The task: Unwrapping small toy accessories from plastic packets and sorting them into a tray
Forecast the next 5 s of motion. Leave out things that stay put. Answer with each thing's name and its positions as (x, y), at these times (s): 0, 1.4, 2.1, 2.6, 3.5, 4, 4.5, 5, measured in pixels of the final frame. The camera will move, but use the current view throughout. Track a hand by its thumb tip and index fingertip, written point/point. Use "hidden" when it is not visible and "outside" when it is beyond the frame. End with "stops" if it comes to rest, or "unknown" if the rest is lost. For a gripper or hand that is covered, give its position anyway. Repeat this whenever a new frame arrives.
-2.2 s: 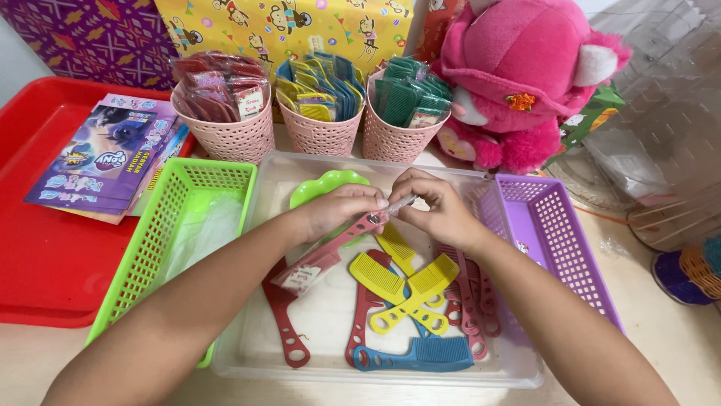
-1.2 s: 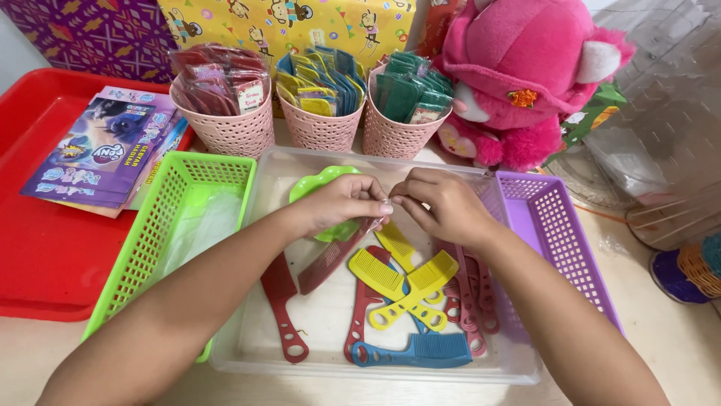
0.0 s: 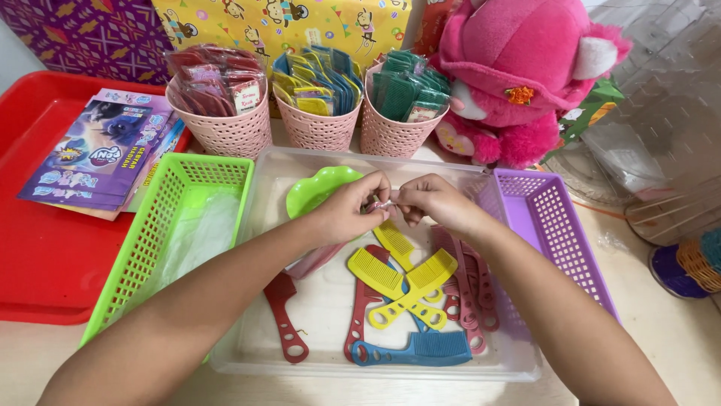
pink comb in clear labeled packet: (326, 249) (338, 243) (322, 247) (322, 230) (322, 243) stops
green scalloped bowl: (323, 202) (323, 202) (323, 202) (323, 202) (376, 211) stops
left hand: (382, 213)/(385, 203) (380, 180)/(386, 174) (392, 222)/(389, 205) (371, 176)/(376, 158) (374, 196)/(380, 177) (375, 203)/(385, 184) stops
right hand: (394, 196)/(405, 212) (394, 190)/(391, 187) (395, 198)/(400, 204) (394, 196)/(383, 190) (393, 220)/(385, 208) (391, 220)/(390, 216) (390, 219)/(392, 214) (396, 210)/(398, 207)

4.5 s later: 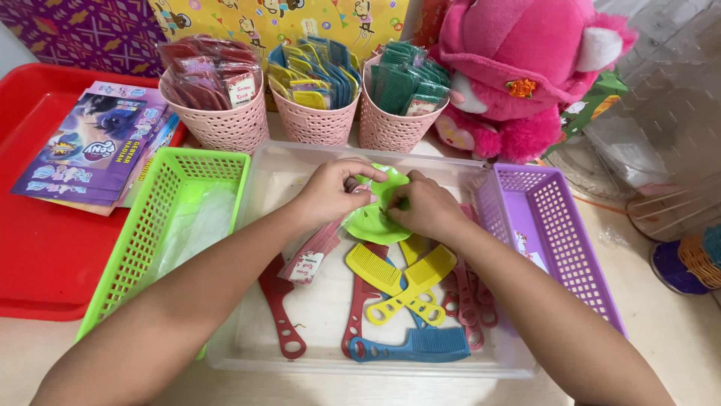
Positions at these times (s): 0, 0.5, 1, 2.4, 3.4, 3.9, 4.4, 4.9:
pink comb in clear labeled packet: (321, 239) (321, 240) (330, 244) (391, 238) (386, 245) (385, 245) (386, 245) (391, 250)
left hand: (374, 197)/(386, 177) (374, 198)/(387, 179) (379, 197)/(388, 171) (372, 177)/(386, 160) (381, 186)/(394, 171) (379, 187)/(393, 173) (383, 184)/(395, 171) (388, 194)/(399, 179)
right hand: (390, 214)/(393, 208) (397, 205)/(398, 201) (389, 194)/(389, 187) (395, 186)/(379, 172) (393, 182)/(390, 168) (389, 184)/(385, 180) (392, 180)/(387, 182) (390, 182)/(384, 187)

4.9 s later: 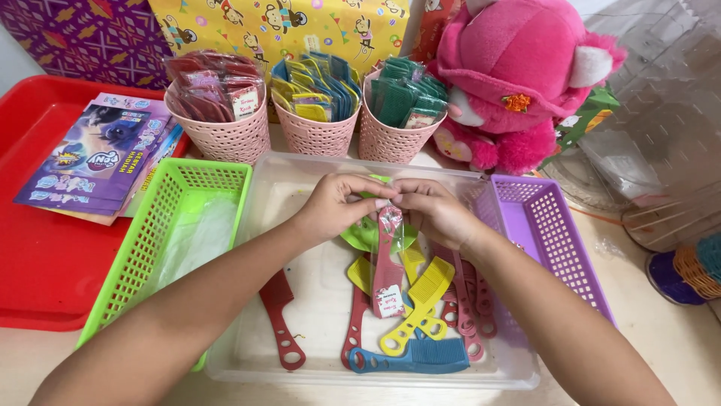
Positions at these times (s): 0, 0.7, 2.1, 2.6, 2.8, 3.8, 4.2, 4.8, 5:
pink comb in clear labeled packet: (388, 261) (396, 263) (388, 260) (381, 263) (382, 262) (348, 253) (361, 257) (366, 256) (346, 253)
right hand: (387, 194)/(381, 199) (396, 198)/(386, 203) (392, 201)/(385, 196) (389, 199)/(381, 199) (388, 198)/(384, 198) (391, 192)/(385, 188) (395, 193)/(392, 193) (396, 195)/(393, 189) (393, 192)/(393, 202)

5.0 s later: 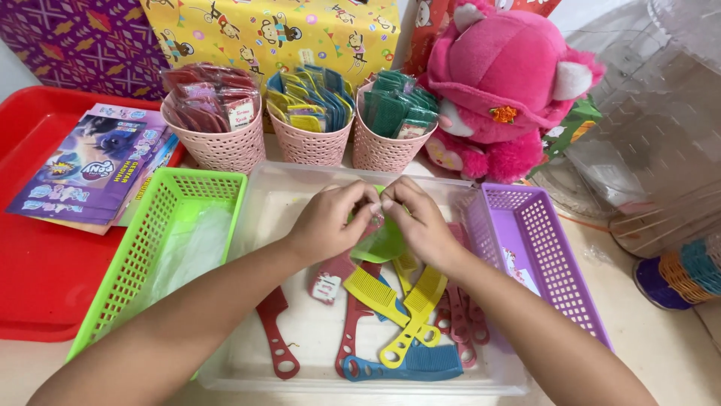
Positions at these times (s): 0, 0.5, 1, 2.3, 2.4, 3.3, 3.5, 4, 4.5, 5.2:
pink comb in clear labeled packet: (340, 259) (351, 257) (360, 257) (358, 189) (360, 182) (409, 174) (403, 171) (421, 164) (401, 124) (237, 71)
left hand: (373, 208)/(378, 205) (374, 199)/(377, 197) (375, 198)/(377, 200) (314, 149)/(315, 147) (309, 144)/(309, 146) (369, 203)/(365, 195) (360, 201)/(363, 187) (366, 191)/(362, 167) (356, 205)/(357, 193) (352, 232)/(349, 195)
right hand: (386, 200)/(387, 209) (389, 200)/(389, 194) (382, 204)/(383, 200) (379, 221)/(377, 212) (390, 197)/(386, 191) (437, 162)/(450, 139) (434, 162)/(448, 136) (397, 188)/(387, 181) (374, 150)/(378, 146) (232, 84)/(239, 80)

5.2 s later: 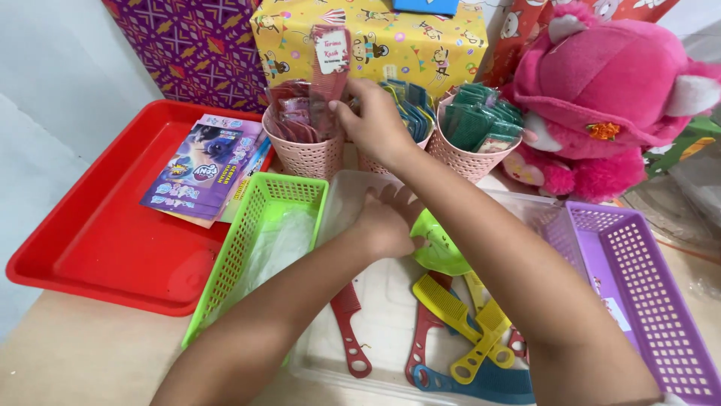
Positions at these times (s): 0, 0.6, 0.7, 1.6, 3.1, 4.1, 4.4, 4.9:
pink comb in clear labeled packet: (328, 86) (338, 101) (337, 103) (326, 119) (324, 125) stops
empty clear plastic sleeve: hidden hidden hidden hidden hidden (270, 263) (269, 256) (433, 236)
left hand: (426, 241)/(423, 204) (332, 122)/(324, 92) (317, 118)/(328, 65) (309, 117)/(309, 120) (284, 214)/(294, 189) (274, 194)/(279, 198) (276, 192)/(281, 197) (431, 210)/(440, 208)
right hand: (330, 99)/(335, 96) (350, 119)/(354, 106) (343, 123)/(345, 98) (362, 141)/(330, 108) (524, 245)/(516, 220) (474, 241)/(467, 220) (472, 239)/(463, 220) (433, 219)/(432, 209)

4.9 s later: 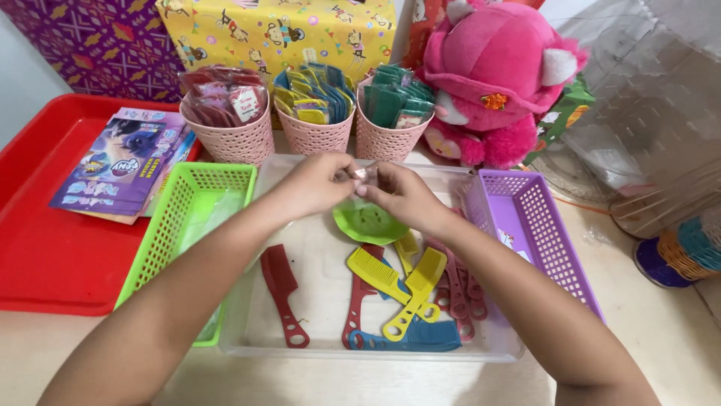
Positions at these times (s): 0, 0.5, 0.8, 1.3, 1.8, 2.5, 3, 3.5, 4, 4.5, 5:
empty clear plastic sleeve: (358, 209) (369, 209) (366, 225) (358, 230) (358, 229) (357, 227) (358, 227) (370, 204) (397, 201) (389, 189) (389, 169)
left hand: (354, 184)/(362, 182) (370, 169)/(367, 177) (368, 169)/(368, 170) (369, 174)/(370, 177) (367, 170)/(368, 170) (362, 161)/(370, 171) (372, 176)/(373, 176) (329, 142)/(334, 148) (320, 154)/(311, 139) (375, 188)/(378, 178) (361, 181)/(364, 160)
right hand: (357, 193)/(356, 183) (372, 181)/(369, 171) (374, 177)/(372, 170) (376, 180)/(375, 178) (380, 173)/(380, 173) (383, 169)/(382, 172) (378, 178)/(375, 178) (366, 211)/(363, 205) (411, 202)/(397, 188) (404, 189)/(393, 176) (415, 155)/(412, 144)

